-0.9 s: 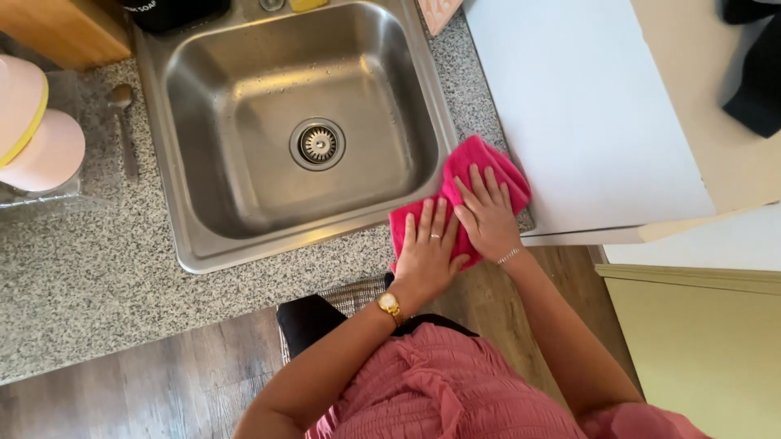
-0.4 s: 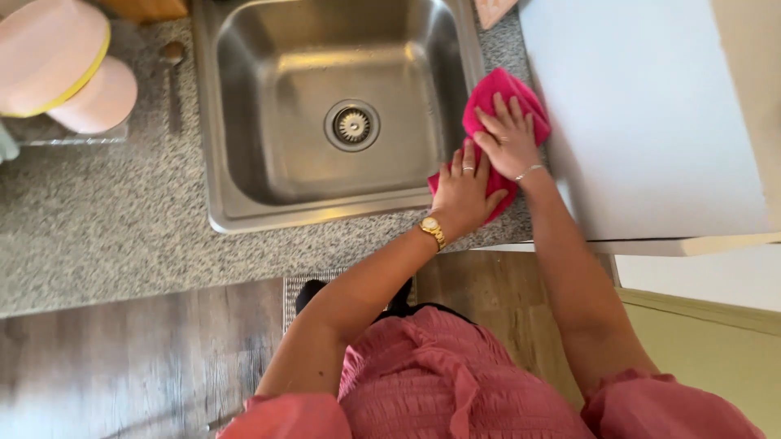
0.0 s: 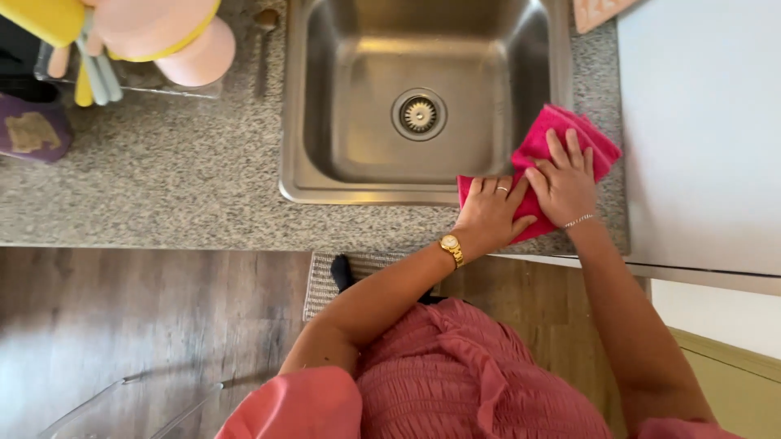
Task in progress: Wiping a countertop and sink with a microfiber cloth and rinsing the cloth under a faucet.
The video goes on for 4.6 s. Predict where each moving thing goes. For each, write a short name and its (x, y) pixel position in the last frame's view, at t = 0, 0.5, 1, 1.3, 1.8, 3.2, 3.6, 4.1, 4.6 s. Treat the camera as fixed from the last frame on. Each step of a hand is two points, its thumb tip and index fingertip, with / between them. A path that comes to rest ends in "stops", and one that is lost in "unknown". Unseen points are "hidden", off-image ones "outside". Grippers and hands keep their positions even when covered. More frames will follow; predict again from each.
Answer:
pink microfiber cloth: (537, 177) (412, 204) (294, 189) (356, 202) (478, 224) (347, 208) (314, 192) (409, 220) (575, 192)
left hand: (535, 222)/(526, 179) (415, 225)/(404, 183) (323, 200)/(303, 161) (382, 221)/(365, 179) (456, 266)/(465, 212) (283, 189)/(267, 160) (234, 199)/(223, 167) (337, 204)/(319, 169) (370, 208)/(357, 171)
right hand: (526, 171)/(535, 163) (400, 184)/(422, 187) (256, 166)/(297, 186) (353, 177)/(372, 184) (470, 247)/(497, 213) (324, 250)/(306, 207) (260, 212)/(248, 177) (363, 243)/(358, 206) (541, 156)/(574, 130)

